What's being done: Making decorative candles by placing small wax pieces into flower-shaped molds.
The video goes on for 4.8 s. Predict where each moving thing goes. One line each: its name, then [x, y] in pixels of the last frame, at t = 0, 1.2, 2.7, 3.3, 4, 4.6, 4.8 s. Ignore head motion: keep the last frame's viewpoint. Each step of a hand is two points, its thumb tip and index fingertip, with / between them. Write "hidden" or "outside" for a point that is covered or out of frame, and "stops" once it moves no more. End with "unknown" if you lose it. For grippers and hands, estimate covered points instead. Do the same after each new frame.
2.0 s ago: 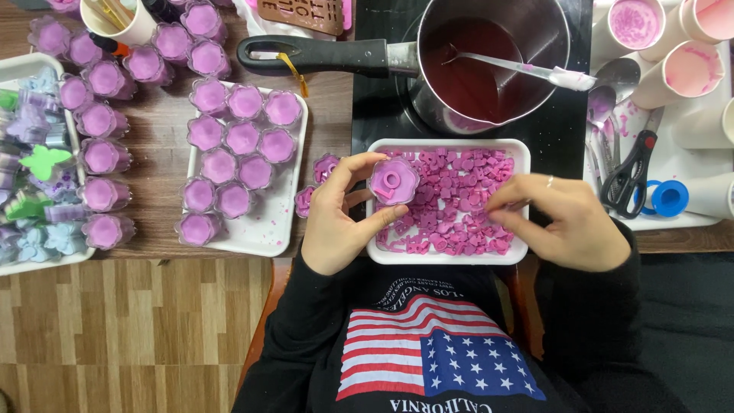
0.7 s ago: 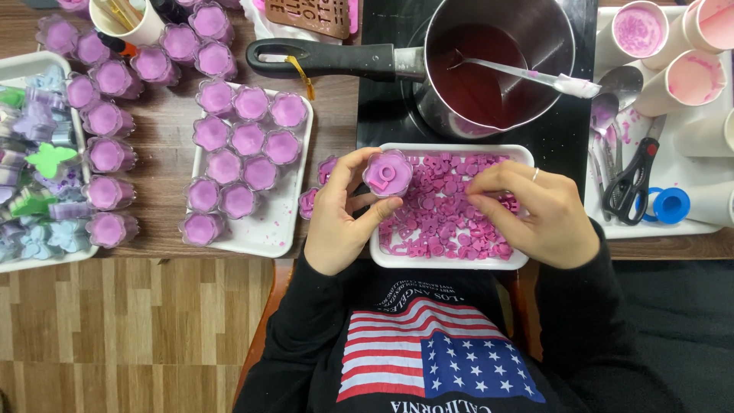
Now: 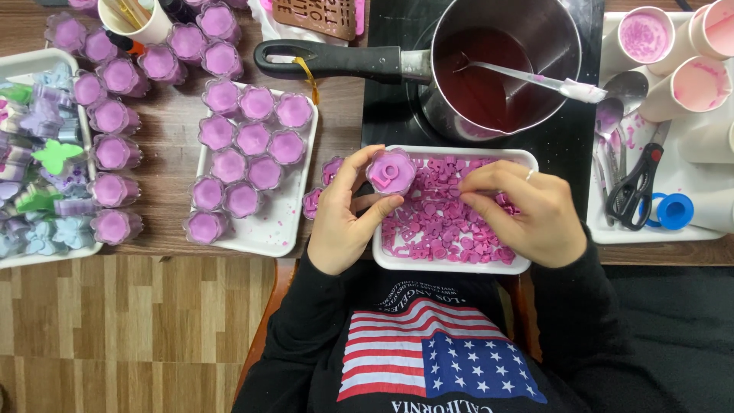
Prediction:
metal tweezers: [463, 196] [466, 185] [472, 185] [460, 188] [458, 190] [481, 181] [475, 186]
right hand: [465, 200]/[465, 186] [466, 179]/[465, 170] [474, 174]/[472, 166] [457, 191]/[457, 182] [454, 192]/[455, 181] [479, 175]/[481, 168] [470, 188]/[473, 179]

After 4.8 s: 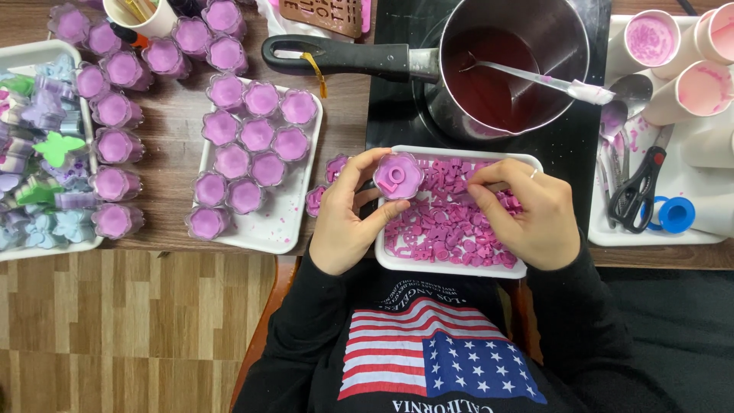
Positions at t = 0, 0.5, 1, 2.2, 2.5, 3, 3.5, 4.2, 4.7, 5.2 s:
flower-shaped cup of purple wax: [398, 177] [399, 178] [401, 180] [409, 186] [419, 191] [424, 192] [426, 195] [432, 199] [434, 200] [435, 206]
metal tweezers: [479, 187] [477, 189] [470, 197] [517, 179] [504, 187] [491, 192] [486, 200] [494, 201] [503, 203] [496, 205]
left hand: [407, 206]/[390, 152] [409, 209]/[391, 154] [412, 210]/[393, 155] [421, 212]/[401, 162] [431, 213]/[408, 166] [431, 212]/[407, 170] [433, 217]/[408, 172] [437, 224]/[416, 176] [437, 225]/[416, 177] [442, 231]/[422, 179]
right hand: [475, 188]/[477, 179] [472, 185]/[475, 177] [471, 199]/[468, 189] [521, 165]/[520, 157] [508, 172]/[507, 164] [485, 177]/[491, 170] [480, 181]/[489, 176] [491, 181]/[499, 180] [504, 181]/[511, 183] [500, 185]/[509, 180]

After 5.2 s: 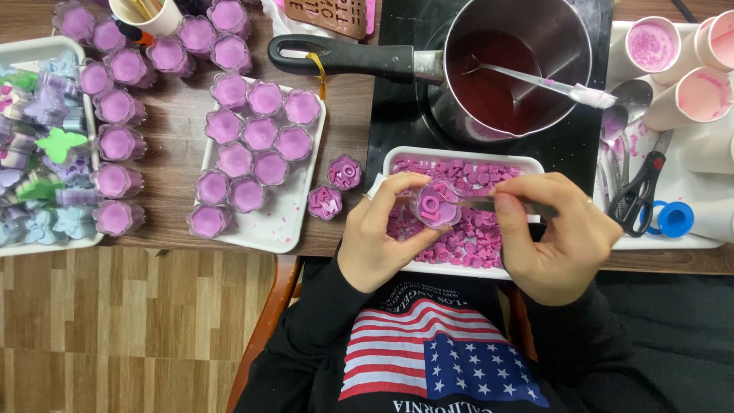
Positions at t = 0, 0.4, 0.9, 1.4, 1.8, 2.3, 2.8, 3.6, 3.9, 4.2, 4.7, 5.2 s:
flower-shaped cup of purple wax: [437, 205] [440, 210] [446, 224] [450, 230] [451, 230] [450, 231] [452, 233] [451, 231] [451, 229] [452, 230] [454, 233] [454, 241]
metal tweezers: [499, 205] [487, 207] [490, 225] [487, 231] [485, 241] [483, 245] [488, 239] [512, 244] [503, 245] [503, 238] [490, 232] [488, 245]
left hand: [444, 231]/[424, 179] [446, 234]/[430, 181] [444, 250]/[440, 195] [443, 258]/[445, 201] [446, 258]/[444, 201] [445, 260]/[446, 202] [446, 262]/[449, 204] [447, 259]/[447, 202] [449, 257]/[447, 200] [447, 258]/[448, 201] [445, 261]/[450, 204] [447, 272]/[452, 209]
right hand: [502, 185]/[511, 180] [489, 207]/[502, 203] [493, 226]/[508, 218] [489, 232]/[500, 231] [479, 247]/[492, 243] [477, 262]/[488, 252] [483, 243]/[499, 239] [510, 244]/[524, 243] [505, 239]/[519, 235] [510, 227]/[519, 216] [494, 236]/[507, 227] [488, 262]/[499, 250]

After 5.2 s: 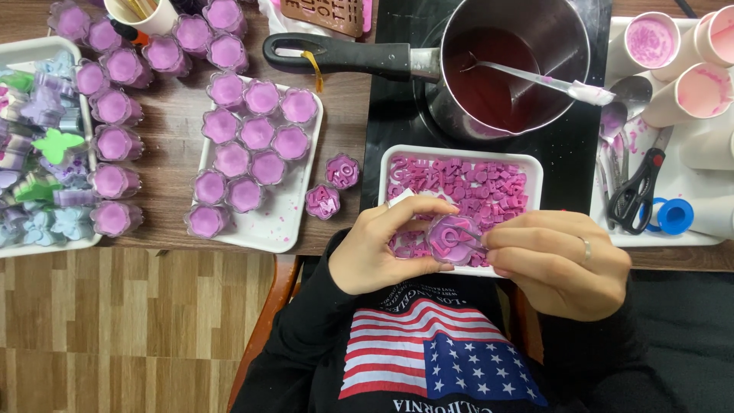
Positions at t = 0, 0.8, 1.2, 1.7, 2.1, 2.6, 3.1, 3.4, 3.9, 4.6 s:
flower-shaped cup of purple wax: [453, 240] [455, 241] [455, 240] [452, 229] [452, 229] [452, 230] [452, 230] [452, 231] [453, 231] [441, 218]
metal tweezers: [486, 244] [483, 253] [490, 257] [495, 246] [487, 242] [487, 243] [502, 236] [495, 236] [493, 235] [548, 203]
left hand: [446, 271]/[451, 207] [447, 273]/[454, 210] [446, 273]/[453, 210] [442, 257]/[446, 199] [441, 255]/[446, 198] [443, 257]/[446, 199] [447, 257]/[447, 200] [443, 258]/[447, 200] [444, 259]/[448, 201] [441, 244]/[435, 184]
right hand: [487, 261]/[497, 248] [481, 264]/[494, 255] [500, 264]/[510, 256] [498, 239]/[507, 234] [492, 234]/[496, 228] [492, 238]/[500, 232] [510, 225]/[522, 221] [502, 225]/[513, 222] [499, 224]/[511, 218] [558, 194]/[554, 187]

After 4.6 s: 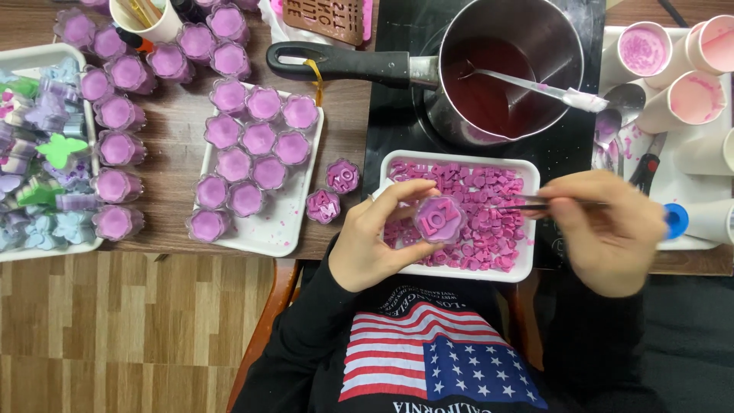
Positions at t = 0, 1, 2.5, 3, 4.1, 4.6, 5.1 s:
flower-shaped cup of purple wax: [439, 219] [452, 199] [458, 211] [454, 203] [436, 178] [435, 168] [432, 147]
metal tweezers: [545, 204] [498, 209] hidden [499, 204] stops
long metal spoon: [531, 85] [531, 85] [531, 85] [531, 85] [563, 90] [533, 120] [579, 110]
left hand: [440, 246]/[433, 186] [451, 227]/[440, 161] [454, 241]/[449, 170] [452, 231]/[445, 166] [440, 207]/[422, 145] [443, 196]/[416, 138] [445, 174]/[405, 124]
right hand: [555, 195]/[551, 188] [500, 213]/[499, 198] [500, 222]/[472, 207] [558, 171]/[563, 156] [613, 102]/[600, 103] [594, 123]/[579, 119] [672, 128]/[650, 131]

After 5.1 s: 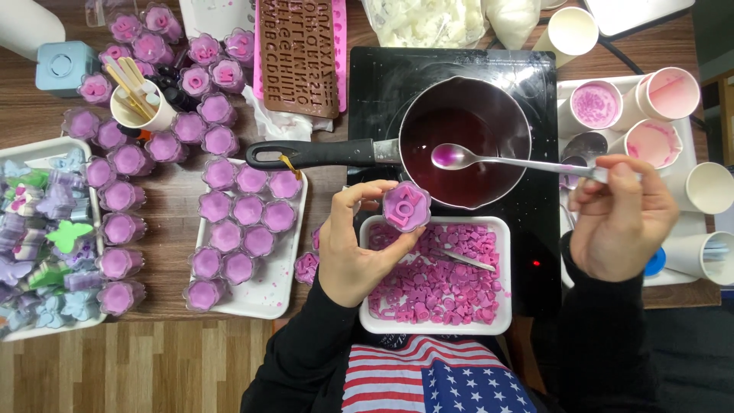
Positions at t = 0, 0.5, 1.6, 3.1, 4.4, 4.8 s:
flower-shaped cup of purple wax: [406, 206] [414, 190] [417, 189] [418, 196] [417, 203] [415, 202]
long metal spoon: [533, 164] [559, 181] [560, 211] [585, 159] [522, 155] [514, 161]
left hand: [420, 228]/[379, 189] [430, 209]/[387, 178] [433, 206]/[386, 177] [434, 218]/[384, 182] [430, 227]/[378, 191] [428, 224]/[376, 195]
right hand: [621, 170]/[603, 173] [667, 189]/[645, 196] [672, 232]/[654, 231] [684, 191]/[663, 187] [576, 154]/[569, 155] [562, 163]/[553, 162]

